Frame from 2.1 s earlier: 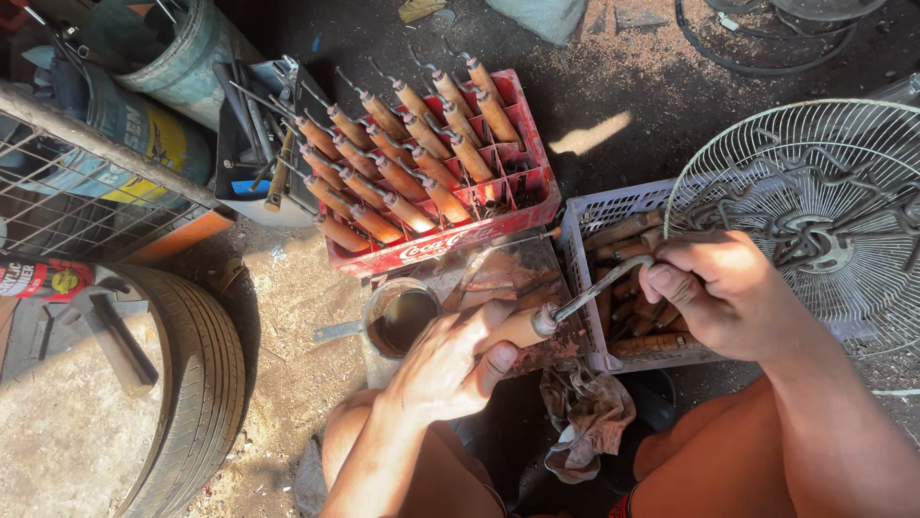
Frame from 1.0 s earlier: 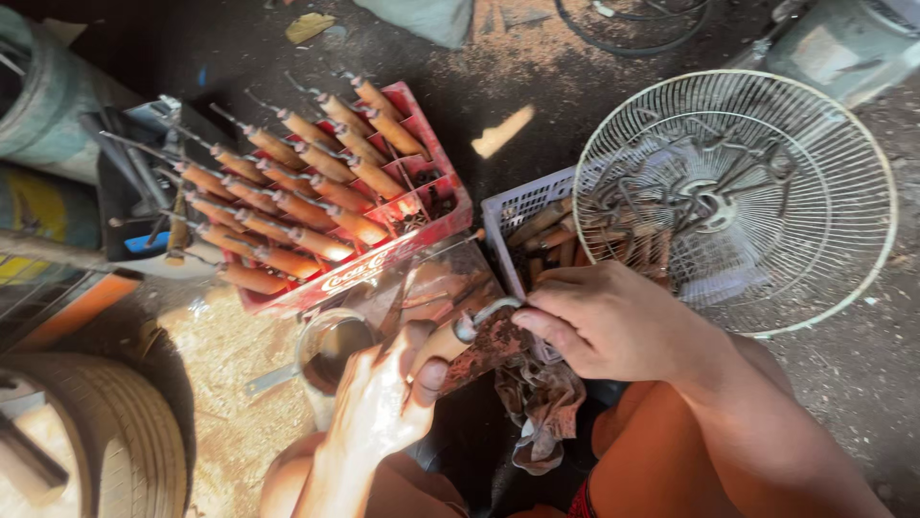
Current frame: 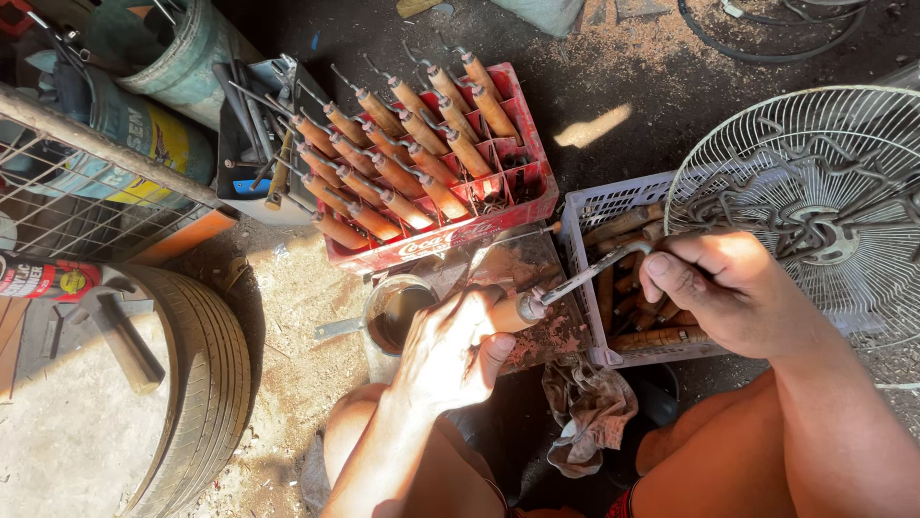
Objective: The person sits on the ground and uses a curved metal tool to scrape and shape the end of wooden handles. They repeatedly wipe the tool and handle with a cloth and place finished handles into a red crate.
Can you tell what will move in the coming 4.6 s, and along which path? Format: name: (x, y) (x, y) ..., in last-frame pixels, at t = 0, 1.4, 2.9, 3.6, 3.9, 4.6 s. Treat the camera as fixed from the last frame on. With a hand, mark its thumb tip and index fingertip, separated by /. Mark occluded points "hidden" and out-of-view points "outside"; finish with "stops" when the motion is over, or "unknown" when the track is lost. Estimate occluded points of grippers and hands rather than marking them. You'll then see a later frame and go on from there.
wooden handle with metal ferrule: (505, 317) (518, 320) (513, 327) (520, 330) (519, 331) (524, 388)
curved metal hook tool: (611, 259) (570, 305) (607, 269) (590, 289) (564, 304) (573, 342)
left hand: (513, 331)/(492, 308) (511, 323)/(505, 313) (510, 337)/(521, 304) (519, 339)/(515, 316) (523, 336)/(511, 319) (550, 408)/(532, 371)
right hand: (651, 274)/(649, 293) (580, 337)/(601, 336) (632, 278)/(637, 288) (630, 314)/(638, 304) (606, 329)/(598, 295) (601, 357)/(600, 340)

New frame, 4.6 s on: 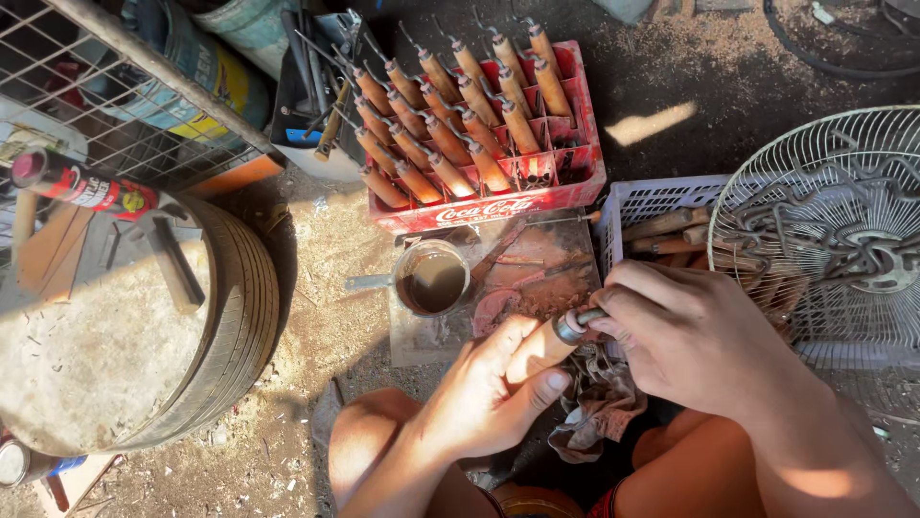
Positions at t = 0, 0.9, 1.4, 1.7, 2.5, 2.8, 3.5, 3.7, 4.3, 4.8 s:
wooden handle with metal ferrule: (536, 351) (581, 324) (565, 331) (542, 308) (538, 307) (554, 314) (531, 327) (532, 334) (541, 321) (560, 330)
curved metal hook tool: (594, 315) (644, 284) (679, 262) (679, 245) (590, 310) (602, 311) (600, 285) (618, 280) (647, 273) (633, 276)
left hand: (559, 374)/(547, 338) (601, 342)/(583, 301) (581, 349)/(568, 307) (550, 319)/(549, 285) (543, 316)/(544, 287) (554, 328)/(552, 303) (521, 329)/(540, 320) (527, 335)/(542, 316) (550, 331)/(531, 314) (563, 329)/(556, 329)
right hand: (619, 335)/(621, 317) (641, 297)/(680, 292) (706, 230)/(722, 238) (701, 258)/(683, 267) (612, 312)/(633, 359) (610, 277)/(614, 308) (618, 296)/(618, 305) (632, 286)/(630, 292) (681, 292)/(697, 286) (641, 299)/(672, 298)

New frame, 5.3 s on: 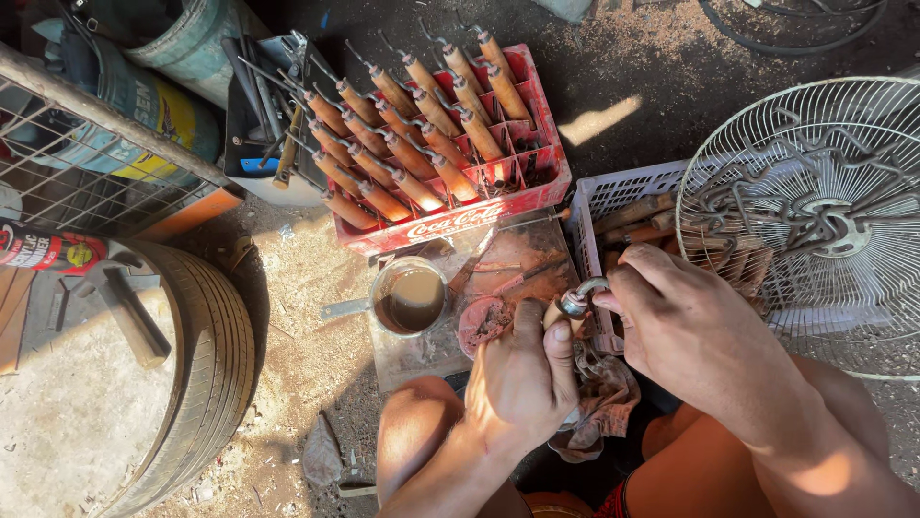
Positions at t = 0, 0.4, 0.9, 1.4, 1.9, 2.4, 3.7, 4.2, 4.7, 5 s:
wooden handle with metal ferrule: (555, 321) (555, 301) (554, 324) (559, 330) (526, 355) (570, 393) (536, 412) (531, 418) stops
curved metal hook tool: (592, 285) (589, 271) (598, 275) (604, 280) (606, 328) (664, 348) (591, 444) (596, 468) (582, 467) (582, 463)
left hand: (560, 319)/(545, 317) (567, 307)/(538, 310) (575, 336)/(568, 300) (587, 347)/(575, 306) (546, 381)/(525, 340) (574, 436)/(578, 379) (514, 419)/(520, 386) (516, 424)/(523, 391) (516, 420)/(524, 391) (518, 415)/(518, 392)
right hand: (603, 311)/(630, 304) (624, 308)/(631, 283) (613, 284)/(604, 245) (613, 307)/(620, 259) (621, 339)/(646, 338) (682, 373)/(681, 374) (541, 474)/(521, 393) (568, 513)/(511, 348) (562, 481)/(513, 370) (563, 471)/(508, 368)

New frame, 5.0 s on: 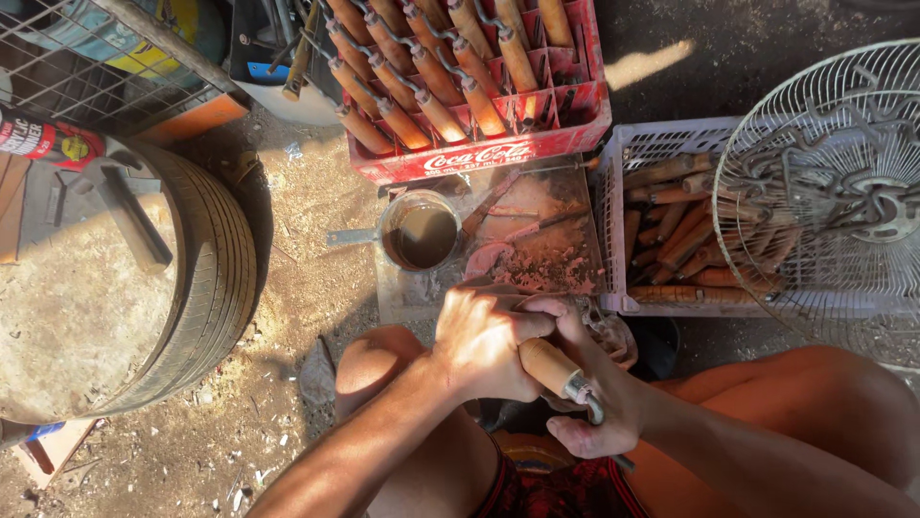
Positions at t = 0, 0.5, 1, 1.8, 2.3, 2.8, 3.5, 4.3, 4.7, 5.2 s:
wooden handle with metal ferrule: (545, 364) (512, 279) (563, 267) (612, 313) (603, 322) (622, 322) (605, 316) (445, 264) (368, 273) (460, 313)
curved metal hook tool: (597, 417) (600, 277) (635, 211) (644, 215) (618, 219) (647, 235) (622, 215) (437, 190) (317, 175) (478, 214)
left hand: (533, 364)/(536, 340) (548, 288)/(518, 253) (582, 283)/(565, 225) (646, 342)/(640, 298) (618, 355)/(646, 324) (628, 358)/(635, 328) (612, 356)/(629, 329) (489, 261)/(467, 250) (401, 254)/(382, 254) (492, 334)/(483, 300)
right hand: (576, 424)/(529, 315) (746, 209)/(610, 149) (632, 288)/(681, 219) (598, 305)/(613, 212) (578, 311)/(604, 214) (582, 319)/(624, 216) (574, 296)/(610, 192) (599, 245)/(605, 240) (421, 238)/(424, 238) (497, 227)/(479, 211)

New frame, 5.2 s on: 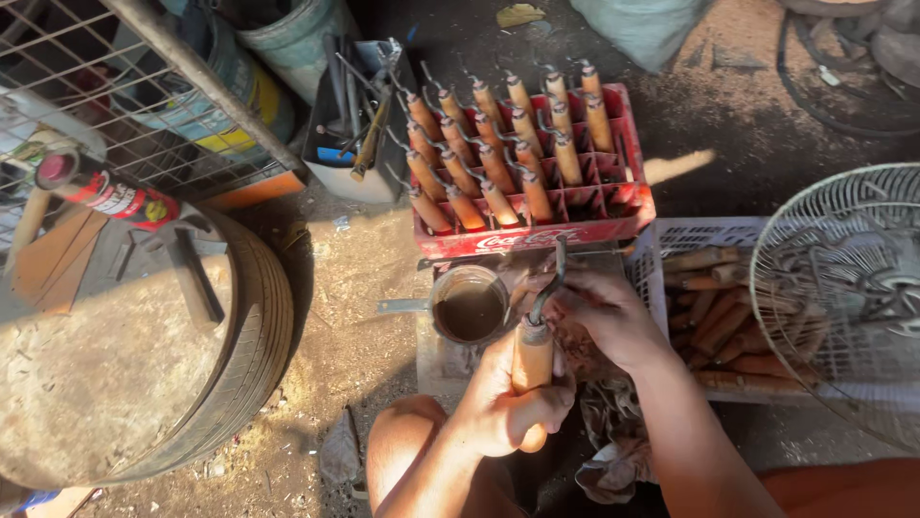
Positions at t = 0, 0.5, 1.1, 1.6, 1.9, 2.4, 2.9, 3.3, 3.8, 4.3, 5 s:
wooden handle with metal ferrule: (532, 377) (624, 425) (607, 394) (607, 383) (610, 369) (623, 360) (637, 364) (638, 374) (644, 389) (639, 375) (632, 362)
curved metal hook tool: (551, 286) (710, 357) (666, 308) (651, 315) (631, 294) (632, 307) (641, 303) (653, 299) (671, 311) (650, 304) (641, 303)
left hand: (563, 400)/(555, 366) (634, 469)/(641, 442) (632, 428)/(637, 419) (626, 415)/(661, 392) (652, 384)/(629, 355) (653, 358)/(618, 338) (672, 370)/(639, 334) (681, 387)/(645, 357) (689, 415)/(666, 386) (658, 393)/(645, 352) (644, 376)/(633, 334)
right hand: (552, 297)/(534, 281) (694, 427)/(625, 375) (640, 376)/(654, 328) (649, 388)/(667, 349) (662, 379)/(710, 328) (662, 378)/(689, 333) (651, 364)/(708, 312) (648, 391)/(679, 357) (673, 403)/(695, 371) (681, 388)/(718, 354) (660, 355)/(668, 338)

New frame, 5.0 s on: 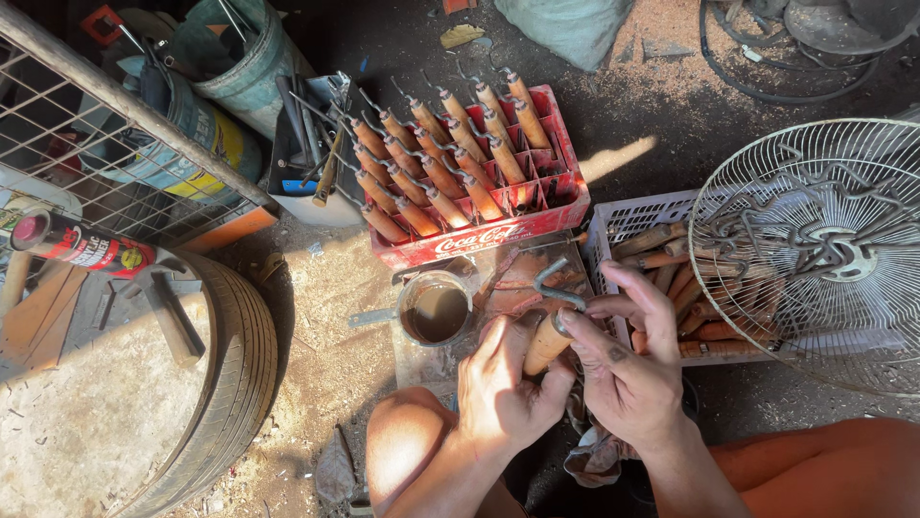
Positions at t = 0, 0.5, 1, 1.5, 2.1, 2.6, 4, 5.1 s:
wooden handle with metal ferrule: (546, 345) (560, 357) (550, 346) (549, 343) (552, 341) (557, 353) (568, 417) (547, 414)
curved metal hook tool: (549, 291) (561, 284) (549, 281) (550, 289) (596, 326) (578, 320) (581, 329) (605, 389)
left hand: (560, 357)/(544, 319) (576, 370)/(565, 313) (568, 357)/(552, 320) (569, 351)/(545, 304) (569, 351)/(545, 305) (578, 367)/(559, 314) (557, 405)/(591, 394) (583, 455)/(573, 403)
right hand: (566, 335)/(564, 317) (580, 355)/(594, 321) (570, 332)/(570, 311) (575, 328)/(577, 309) (578, 336)/(579, 320) (575, 353)/(581, 320) (553, 395)/(557, 320) (616, 399)/(611, 372)

